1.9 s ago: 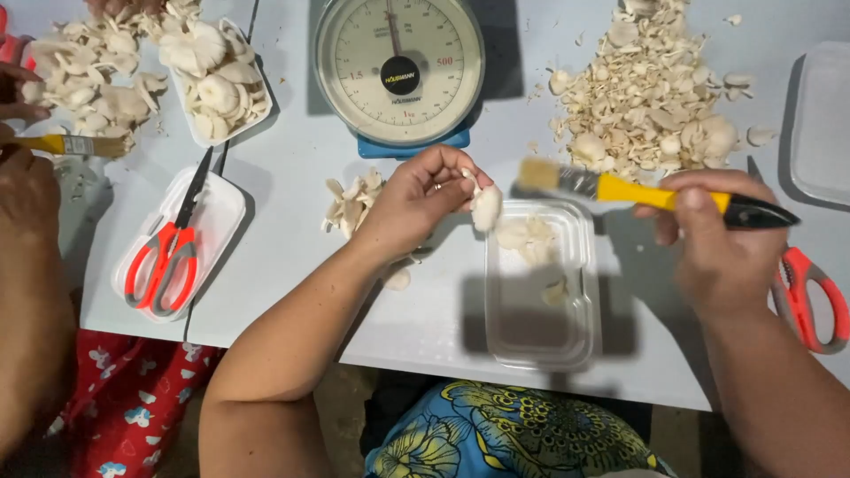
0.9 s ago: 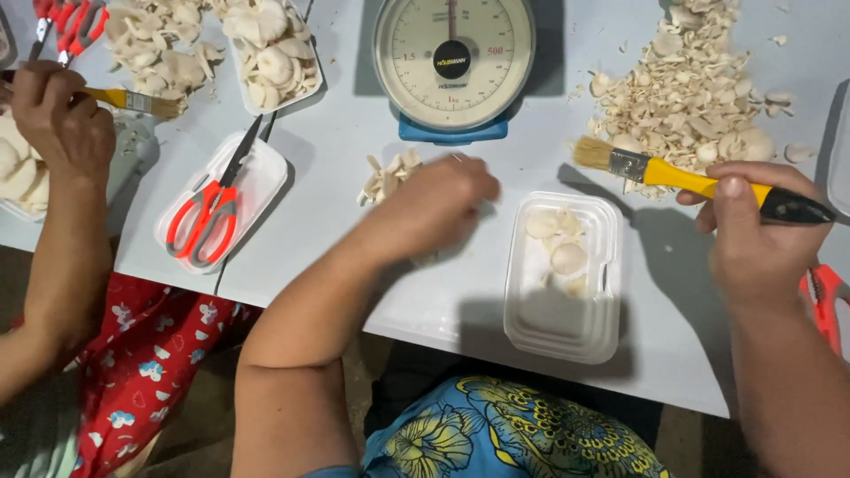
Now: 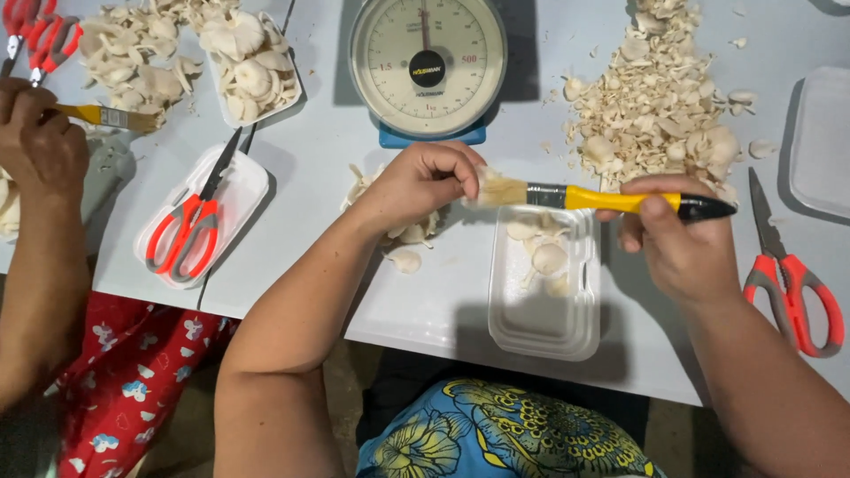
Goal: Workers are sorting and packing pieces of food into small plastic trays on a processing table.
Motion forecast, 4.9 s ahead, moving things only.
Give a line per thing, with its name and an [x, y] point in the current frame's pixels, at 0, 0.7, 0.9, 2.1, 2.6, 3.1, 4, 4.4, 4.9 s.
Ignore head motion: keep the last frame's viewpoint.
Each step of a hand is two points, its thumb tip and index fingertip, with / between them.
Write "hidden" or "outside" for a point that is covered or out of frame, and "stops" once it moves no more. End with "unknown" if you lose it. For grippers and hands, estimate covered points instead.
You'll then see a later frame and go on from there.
yellow-handled brush: [604, 199] [654, 170] [640, 182] [648, 181] [630, 196] [656, 180] [637, 199] [692, 166] [653, 187]
cream oyster mushroom piece: [478, 186] [509, 269] [509, 269] [509, 269] [509, 269] [509, 269] hidden hidden hidden
flat oyster mushroom cap: [405, 262] [405, 262] [405, 262] [405, 262] [405, 262] [433, 252] [485, 235] [526, 265] [511, 264]
left hand: [463, 187]/[472, 199] [469, 186]/[500, 190] [453, 170]/[439, 177] [475, 208]/[495, 191] [499, 191]/[501, 183] [473, 232]/[480, 223] [474, 253]/[476, 240] [502, 271]/[530, 252] [480, 238]/[497, 241]
right hand: [650, 201]/[628, 191] [687, 167]/[674, 167] [669, 174]/[655, 177] [682, 172]/[668, 172] [664, 187]/[646, 188] [696, 166]/[683, 170] [679, 197]/[654, 192] [754, 152]/[734, 156] [686, 172]/[673, 175]

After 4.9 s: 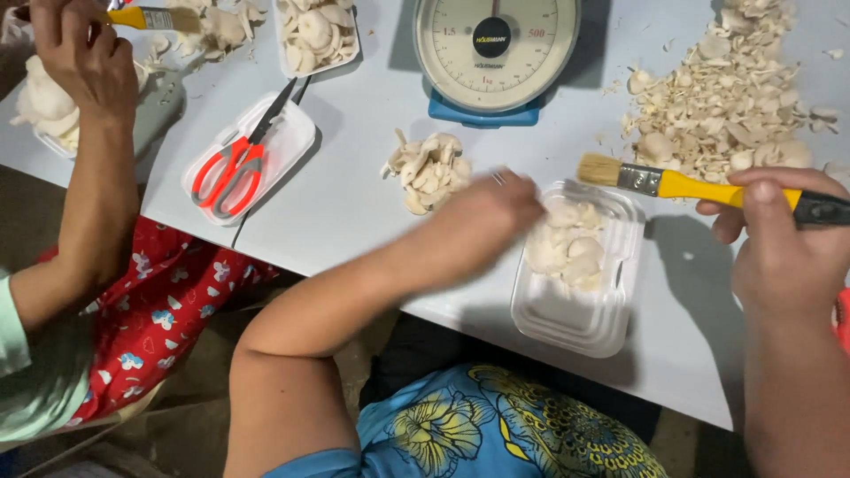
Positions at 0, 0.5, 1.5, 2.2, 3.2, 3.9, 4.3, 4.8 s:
yellow-handled brush: [717, 191] [709, 198] [719, 178] [735, 184] [719, 193] [676, 209] [677, 207] [732, 186]
cream oyster mushroom piece: hidden [505, 182] [565, 155] [597, 228] hidden hidden hidden hidden
thin-stemmed oyster mushroom: hidden hidden hidden hidden hidden [535, 161] [548, 173] hidden
left hand: [523, 218]/[540, 223] [506, 174]/[512, 176] [558, 165]/[571, 140] [579, 238]/[586, 232] [461, 160]/[466, 178] [535, 173]/[547, 166] [542, 174]/[555, 166] [569, 240]/[600, 253]
right hand: [759, 178]/[742, 181] [762, 189]/[736, 186] [740, 184]/[733, 174] [765, 178]/[750, 177] [745, 186]/[733, 183] [715, 221]/[694, 203] [708, 217]/[696, 205] [757, 187]/[746, 178]

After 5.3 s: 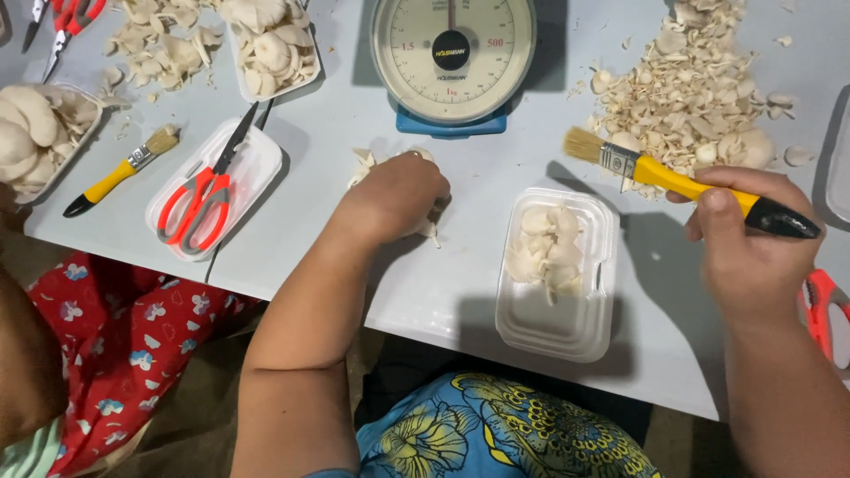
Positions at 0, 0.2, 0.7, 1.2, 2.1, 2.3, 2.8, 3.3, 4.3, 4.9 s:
yellow-handled brush: [688, 185] [685, 185] [669, 203] [643, 202] [702, 179] [701, 181] [664, 201] [704, 177] [672, 206] [702, 180]
stemmed oyster mushroom piece: hidden hidden [471, 178] [496, 193] hidden hidden hidden hidden hidden hidden
tiny oyster mushroom piece: hidden hidden hidden [494, 233] [494, 233] [494, 233] [508, 195] hidden hidden hidden
left hand: [425, 232]/[424, 217] [414, 205]/[417, 206] [461, 162]/[469, 169] [493, 175]/[499, 177] [520, 210]/[526, 215] [471, 209]/[467, 222] [494, 197]/[497, 198] [551, 254]/[553, 229] [478, 190]/[481, 184] [559, 255]/[564, 255]
right hand: [714, 188]/[706, 179] [709, 189]/[703, 180] [711, 207]/[688, 195] [695, 209]/[668, 195] [740, 172]/[723, 171] [737, 176]/[717, 173] [705, 192]/[682, 191] [767, 168]/[747, 166] [719, 204]/[693, 196] [745, 173]/[724, 173]

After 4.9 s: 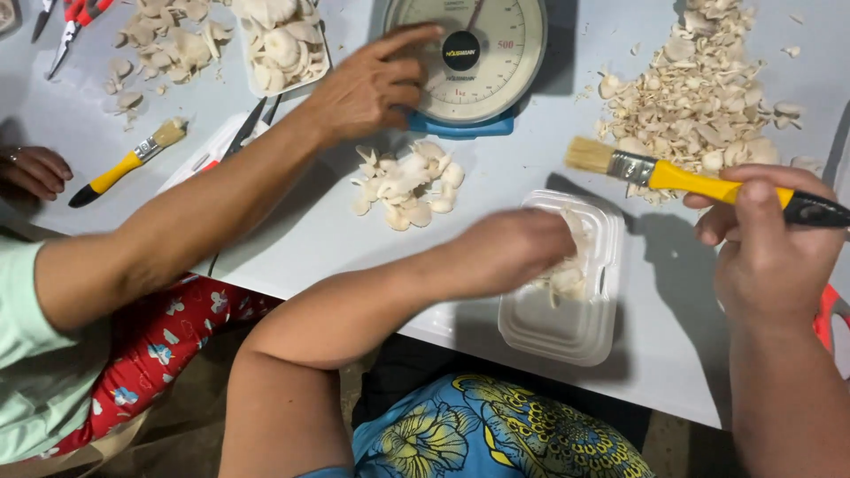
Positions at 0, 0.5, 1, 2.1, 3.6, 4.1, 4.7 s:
yellow-handled brush: [711, 186] [700, 191] [676, 207] [696, 192] [701, 187] [711, 185] [700, 187]
round oyster mushroom cap: hidden hidden hidden hidden [532, 176] [566, 231] [561, 234]
left hand: [565, 257]/[570, 257] [418, 199]/[433, 211] [499, 200]/[506, 183] [449, 162]/[480, 150] [515, 181]/[520, 192] [569, 234]/[564, 236] [442, 164]/[427, 165]
right hand: [754, 180]/[732, 179] [738, 184]/[718, 182] [722, 210]/[696, 201] [738, 188]/[720, 182] [742, 188]/[722, 180] [754, 184]/[732, 178] [741, 183]/[721, 178]

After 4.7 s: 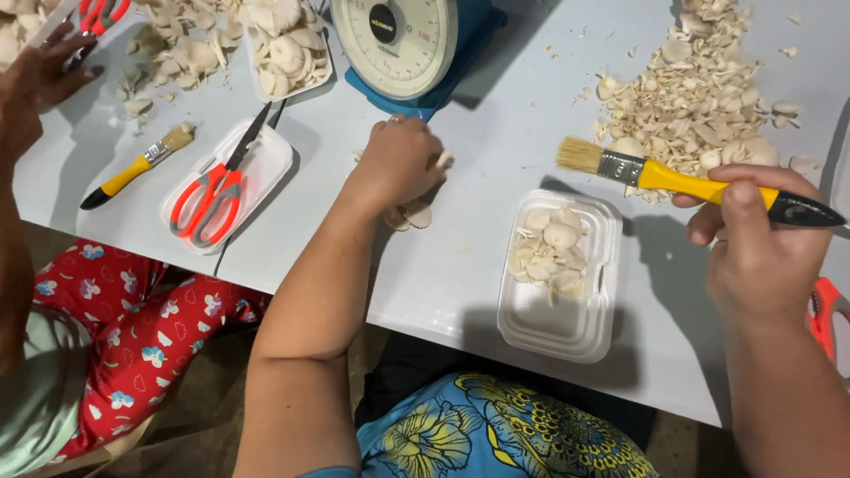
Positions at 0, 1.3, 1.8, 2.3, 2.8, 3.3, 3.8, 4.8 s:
yellow-handled brush: [697, 186] [710, 172] [708, 178] [711, 179] [680, 199] [706, 182] [707, 176] [698, 174]
large stemmed oyster mushroom: [442, 161] [597, 240] stops
white oyster mushroom cap: [417, 214] [417, 214] [417, 214] [430, 205] [443, 195] [539, 222] hidden hidden
stemmed oyster mushroom piece: hidden hidden hidden hidden hidden [403, 221] [403, 221] [521, 235]
left hand: [443, 165]/[428, 167] [594, 243]/[595, 240] [394, 208]/[394, 193] [405, 228]/[427, 233] [436, 182]/[440, 171] [519, 215]/[527, 212] [487, 252]/[501, 241] [518, 246]/[523, 223]
right hand: [736, 181]/[718, 176] [770, 168]/[746, 168] [767, 174]/[742, 173] [765, 175]/[746, 175] [726, 204]/[706, 190] [746, 180]/[724, 176] [743, 172]/[729, 171] [730, 171]/[711, 167]

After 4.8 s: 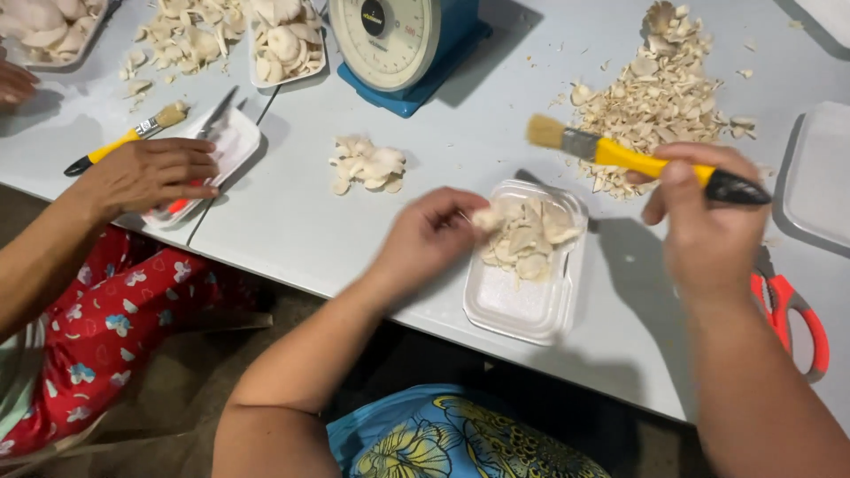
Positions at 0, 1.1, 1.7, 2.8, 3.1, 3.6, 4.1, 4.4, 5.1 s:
yellow-handled brush: [647, 163] [628, 180] [634, 181] [632, 174] [649, 164] [651, 171] [646, 171] [639, 172] [627, 189]
stemmed oyster mushroom piece: [486, 219] [538, 276] [538, 276] [538, 276] [538, 276] hidden hidden hidden hidden
cream oyster mushroom piece: hidden hidden [397, 204] [497, 147] [502, 154] [548, 281] [507, 285] stops
left hand: [483, 231]/[489, 208] [386, 183]/[379, 188] [378, 197]/[390, 205] [494, 138]/[509, 131] [499, 149]/[509, 140] [519, 293]/[514, 297] [397, 185]/[395, 193] [391, 165]/[396, 176] [474, 165]/[474, 164]
right hand: [673, 158]/[660, 158] [648, 174]/[639, 173] [651, 175]/[643, 173] [670, 177]/[649, 167] [677, 163]/[661, 160] [675, 167]/[665, 166] [678, 164]/[672, 164] [668, 168]/[661, 166] [668, 190]/[653, 180]

